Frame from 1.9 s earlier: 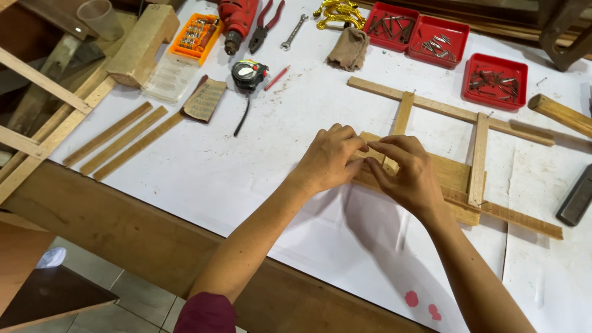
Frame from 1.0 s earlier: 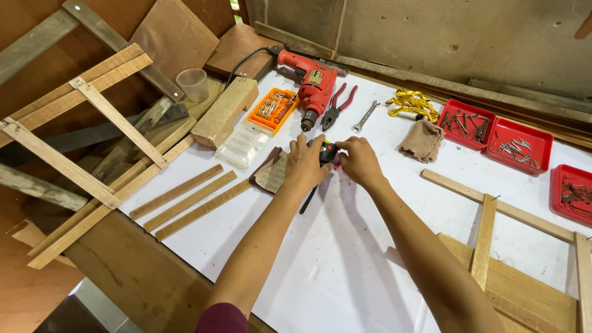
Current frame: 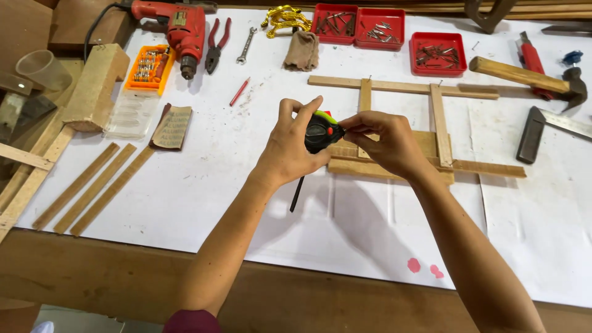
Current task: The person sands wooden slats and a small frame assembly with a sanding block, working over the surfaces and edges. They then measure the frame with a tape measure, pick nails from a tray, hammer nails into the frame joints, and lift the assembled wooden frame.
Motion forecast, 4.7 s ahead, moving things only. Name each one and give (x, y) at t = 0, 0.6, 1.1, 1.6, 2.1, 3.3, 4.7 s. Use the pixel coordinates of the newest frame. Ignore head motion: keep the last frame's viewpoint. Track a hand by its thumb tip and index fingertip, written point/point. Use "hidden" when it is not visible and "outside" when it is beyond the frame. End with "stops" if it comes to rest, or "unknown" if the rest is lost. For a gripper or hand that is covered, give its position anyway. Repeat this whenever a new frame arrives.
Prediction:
black and neon-green tape measure: (320, 131) (364, 152) (351, 144) (361, 144) (339, 142) (330, 147) (283, 142)
left hand: (325, 153)/(318, 99) (359, 171)/(376, 135) (358, 152)/(361, 121) (361, 157)/(380, 123) (335, 148)/(358, 125) (329, 155)/(350, 136) (282, 151)/(296, 130)
right hand: (348, 137)/(342, 126) (394, 166)/(393, 139) (392, 148)/(386, 144) (387, 157)/(385, 149) (379, 158)/(377, 145) (367, 163)/(366, 149) (359, 159)/(361, 156)

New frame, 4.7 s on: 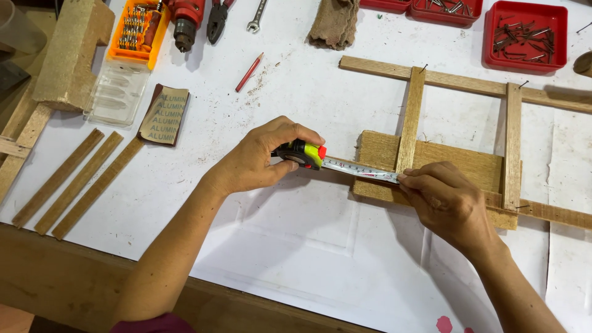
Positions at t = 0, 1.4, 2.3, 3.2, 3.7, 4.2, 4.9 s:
left hand: (300, 170)/(321, 146) (289, 172)/(310, 148) (293, 172)/(311, 147) (301, 177)/(320, 136) (315, 177)/(326, 147) stops
right hand: (400, 186)/(403, 183) (399, 187)/(403, 183) (401, 187)/(404, 185) (402, 190)/(403, 183) (403, 188)/(404, 184) (406, 189)/(405, 182) (349, 173)/(356, 171)

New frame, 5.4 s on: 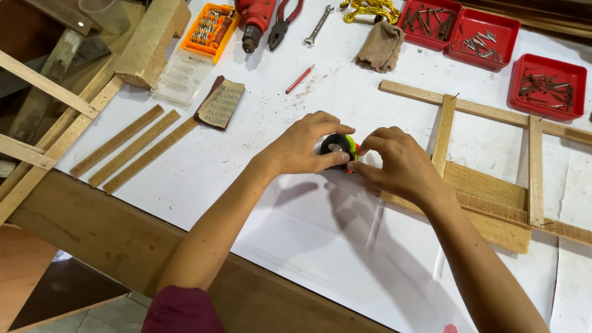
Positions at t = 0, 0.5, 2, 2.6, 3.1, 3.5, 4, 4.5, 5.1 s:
black and neon-green tape measure: (338, 152) (334, 153) (343, 150) (427, 163) (433, 167) (418, 174) (412, 175) stops
red pencil: (300, 80) hidden hidden (422, 135) (439, 140) (418, 147) (410, 148) (407, 150) (408, 152)
left hand: (344, 162)/(352, 133) (302, 80)/(301, 68) (346, 172)/(357, 134) (425, 179)/(457, 141) (433, 181)/(470, 153) (412, 189)/(450, 161) (407, 192)/(442, 159) (406, 194)/(438, 160) (407, 195)/(438, 163)
right hand: (355, 168)/(361, 156) (314, 78)/(303, 62) (446, 193)/(446, 168) (446, 186)/(453, 170) (477, 193)/(478, 182) (464, 202)/(447, 178) (457, 198)/(441, 182) (457, 200)/(441, 185) (450, 201)/(441, 189)

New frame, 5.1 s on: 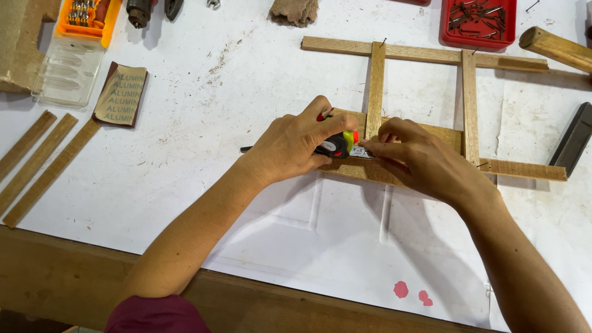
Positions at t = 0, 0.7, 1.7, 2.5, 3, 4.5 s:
black and neon-green tape measure: (337, 143) (282, 137) (267, 139) (271, 143) (313, 166) (360, 197)
red pencil: (323, 117) hidden hidden hidden hidden (328, 145)
left hand: (332, 163)/(354, 124) (282, 158)/(291, 120) (268, 160)/(274, 122) (271, 156)/(278, 124) (317, 184)/(319, 141) (349, 155)/(339, 153)
right hand: (375, 163)/(365, 151) (372, 162)/(360, 150) (372, 165)/(359, 150) (370, 165)/(362, 149) (375, 170)/(370, 148) (380, 188)/(372, 168)

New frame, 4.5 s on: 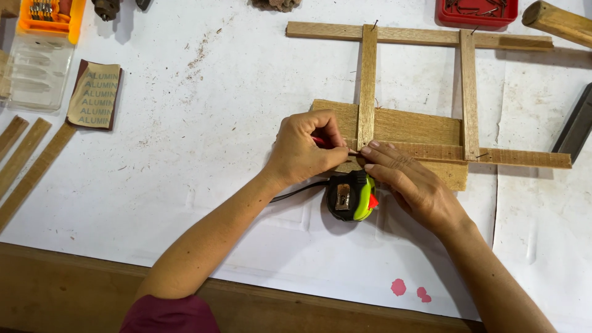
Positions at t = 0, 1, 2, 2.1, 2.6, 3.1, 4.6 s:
red pencil: (321, 142) (325, 142) (329, 145) (336, 147) (322, 177) (219, 122) (126, 33)
left hand: (344, 151)/(332, 150) (345, 150)/(333, 151) (346, 139)/(348, 129) (347, 150)/(357, 133) (333, 182)/(338, 172) (226, 121)/(223, 110) (258, 156)/(245, 117)
right hand: (376, 185)/(367, 165) (381, 183)/(376, 167) (380, 181)/(380, 167) (384, 178)/(383, 169) (373, 186)/(378, 166) (243, 141)/(216, 96) (269, 161)/(242, 120)

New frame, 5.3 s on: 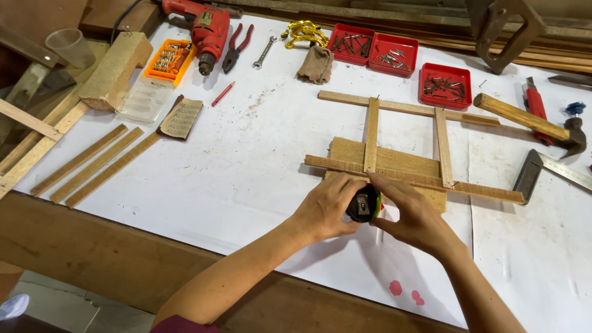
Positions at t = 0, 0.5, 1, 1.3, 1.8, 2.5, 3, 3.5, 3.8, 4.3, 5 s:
black and neon-green tape measure: (364, 203) (279, 105) (257, 95) (256, 94) (250, 90) stops
left hand: (358, 223)/(363, 185) (272, 119)/(268, 82) (250, 103)/(249, 78) (253, 102)/(254, 70) (375, 116)/(381, 99) (445, 77)/(454, 77) (428, 77)/(431, 73) (425, 76)/(432, 77) (425, 68)/(430, 67) (420, 71)/(427, 67) (431, 65)/(429, 67)
right hand: (370, 222)/(368, 171) (286, 117)/(271, 76) (262, 100)/(249, 69) (267, 98)/(257, 67) (386, 112)/(382, 84) (479, 85)/(463, 72) (461, 86)/(446, 81) (452, 86)/(435, 84) (459, 79)/(444, 75) (452, 85)/(442, 81) (452, 88)/(440, 81)

